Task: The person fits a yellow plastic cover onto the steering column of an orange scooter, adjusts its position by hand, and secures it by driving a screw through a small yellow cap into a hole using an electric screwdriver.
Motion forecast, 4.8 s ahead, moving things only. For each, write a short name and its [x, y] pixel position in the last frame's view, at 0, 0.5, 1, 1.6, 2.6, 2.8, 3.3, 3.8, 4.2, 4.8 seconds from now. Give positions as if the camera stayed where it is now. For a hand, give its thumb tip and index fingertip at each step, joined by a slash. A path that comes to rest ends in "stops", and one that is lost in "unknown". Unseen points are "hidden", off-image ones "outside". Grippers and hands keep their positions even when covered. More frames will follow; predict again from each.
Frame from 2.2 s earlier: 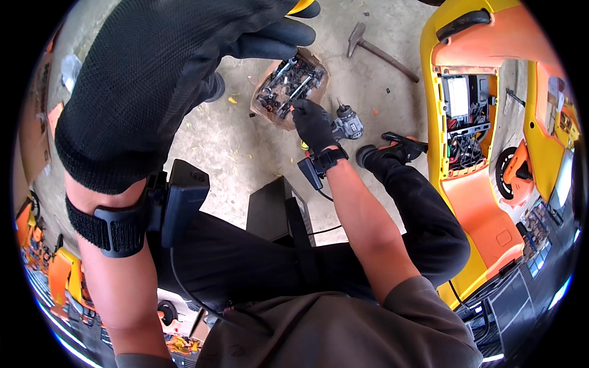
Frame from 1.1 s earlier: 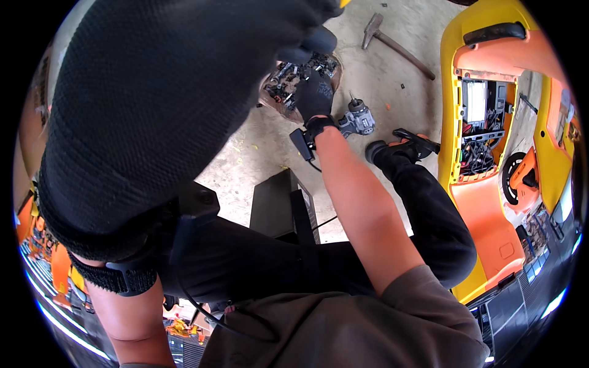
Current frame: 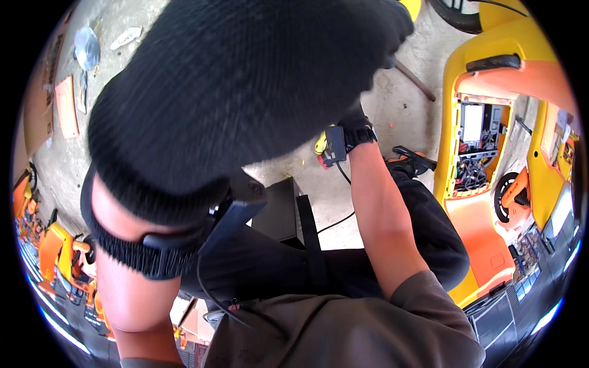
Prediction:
small yellow plastic hook cap: [411, 8] [430, 28] [450, 160] [457, 73] [330, 15] [328, 15] [353, 18] [386, 54] [430, 132] [461, 175]
small metal screw: hidden hidden hidden hidden hidden hidden [315, 97] [371, 108] [402, 143] [451, 217]
left hand: [416, 23]/[382, 21] [424, 20]/[423, 22] [446, 174]/[451, 147] [456, 96]/[454, 62] [292, 15]/[310, 19] [302, 13]/[317, 19] [317, 8]/[333, 8] [391, 90]/[385, 51] [415, 176]/[429, 122] [455, 188]/[464, 164]
right hand: [324, 89]/[321, 89] [391, 104]/[378, 95] [459, 233]/[451, 196] [396, 167]/[389, 158] [325, 76]/[325, 78] [326, 73]/[324, 79] [336, 88]/[331, 81] [379, 115]/[373, 99] [437, 187]/[430, 148] [459, 239]/[456, 213]

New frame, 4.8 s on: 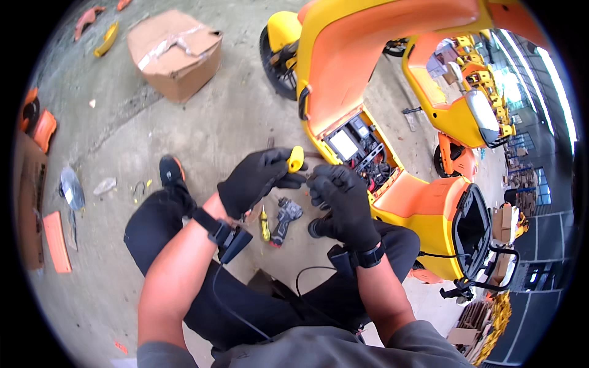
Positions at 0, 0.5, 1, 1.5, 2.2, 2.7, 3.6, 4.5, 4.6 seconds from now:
small yellow plastic hook cap: [295, 159] [279, 168] [289, 183] [274, 184] [314, 155] [318, 149] [341, 142] stops
left hand: [289, 163]/[301, 156] [278, 176]/[282, 166] [284, 192]/[291, 182] [272, 191]/[278, 187] [309, 176]/[310, 167] [315, 167]/[316, 159] [341, 149]/[338, 140] [338, 155]/[333, 143] [340, 155]/[336, 142]
right hand: [321, 182]/[313, 176] [306, 194]/[303, 182] [300, 195]/[301, 186] [295, 193]/[296, 186] [328, 177]/[333, 167] [332, 172]/[336, 163] [371, 158]/[370, 151] [365, 161]/[365, 155] [364, 161]/[364, 156]

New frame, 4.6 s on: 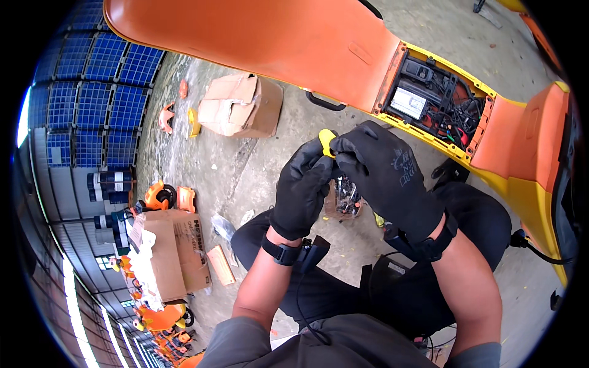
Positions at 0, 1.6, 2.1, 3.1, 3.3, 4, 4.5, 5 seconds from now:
small yellow plastic hook cap: [327, 142] [304, 149] [320, 138] [321, 145] [327, 154] [335, 174] [293, 168] [293, 169]
left hand: [321, 162]/[329, 141] [301, 165]/[299, 140] [306, 152]/[308, 128] [304, 162]/[313, 135] [316, 168]/[320, 141] [322, 188]/[323, 165] [278, 181]/[291, 162] [287, 174]/[300, 161]
right hand: [344, 157]/[345, 149] [315, 159]/[325, 143] [335, 150]/[348, 133] [335, 159]/[338, 148] [340, 170]/[340, 148] [334, 187]/[340, 168] [397, 157]/[402, 157] [387, 216]/[401, 216]

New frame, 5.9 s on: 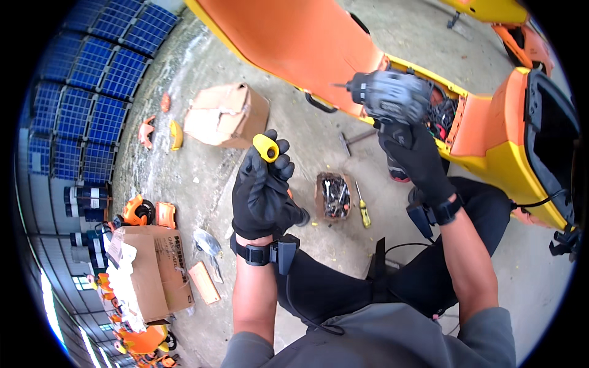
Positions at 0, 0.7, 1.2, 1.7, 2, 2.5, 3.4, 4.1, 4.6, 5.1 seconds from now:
small yellow plastic hook cap: [266, 148] [267, 118] [274, 120] [281, 120] [297, 103] [340, 12] outside outside stops
grey cordless electric screwdriver: [393, 99] [380, 154] [365, 165] [362, 160] [380, 144] [422, 83] outside outside stops
left hand: [256, 160]/[268, 132] [259, 145]/[269, 94] [264, 144]/[276, 98] [265, 132]/[279, 99] [280, 115]/[285, 81] [315, 19]/[337, 0] outside outside stops
right hand: [385, 144]/[387, 132] [364, 202]/[353, 157] [366, 203]/[354, 167] [367, 203]/[357, 160] [369, 191]/[354, 152] [389, 125]/[384, 85] [350, 18]/[346, 5] [348, 20]/[343, 5] [347, 20]/[341, 7] [346, 23]/[341, 11]

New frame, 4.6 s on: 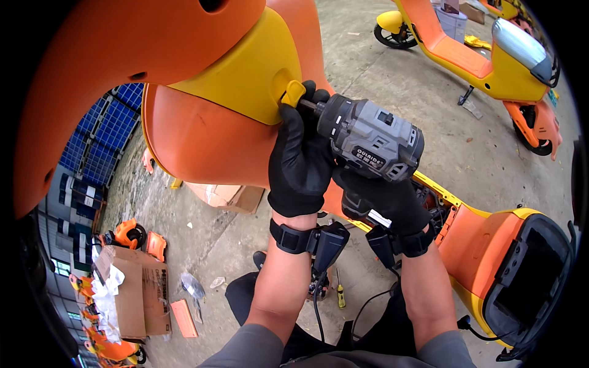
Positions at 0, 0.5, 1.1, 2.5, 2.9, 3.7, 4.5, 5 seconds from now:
small yellow plastic hook cap: [293, 93] [291, 94] [290, 95] [270, 86] [280, 91] stops
grey cordless electric screwdriver: [374, 140] [375, 140] [383, 137] [346, 132] [356, 137] [359, 138] stops
left hand: [277, 113]/[306, 87] [278, 115]/[305, 87] [284, 112]/[313, 84] [251, 107]/[279, 80] [259, 111]/[286, 83] stops
right hand: [342, 178]/[341, 151] [340, 181]/[341, 154] [348, 177]/[349, 154] [332, 183]/[333, 145] [336, 187]/[341, 149] [336, 189]/[347, 140] stops

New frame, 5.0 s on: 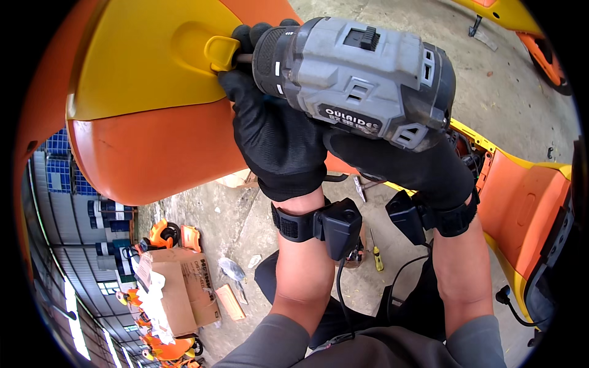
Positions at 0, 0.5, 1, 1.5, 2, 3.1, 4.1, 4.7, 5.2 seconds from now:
small yellow plastic hook cap: [221, 52] [226, 51] [223, 56] [231, 55] [224, 57] stops
grey cordless electric screwdriver: [359, 83] [365, 83] [388, 87] [396, 92] [346, 100] [324, 120] [472, 77] [451, 51] [454, 52]
left hand: [209, 89]/[235, 39] [213, 85]/[239, 39] [234, 86]/[261, 36] [249, 81]/[275, 33] [294, 115]/[290, 82] [399, 146]/[387, 112] [213, 98]/[186, 47] [222, 82]/[216, 44] [336, 198]/[324, 152]
right hand: [335, 160]/[334, 88] [336, 151]/[340, 98] [354, 147]/[348, 116] [371, 141]/[366, 114] [345, 145]/[344, 105] [352, 150]/[342, 94] [463, 83]/[455, 65] [428, 77]/[424, 57] [423, 86]/[417, 59]

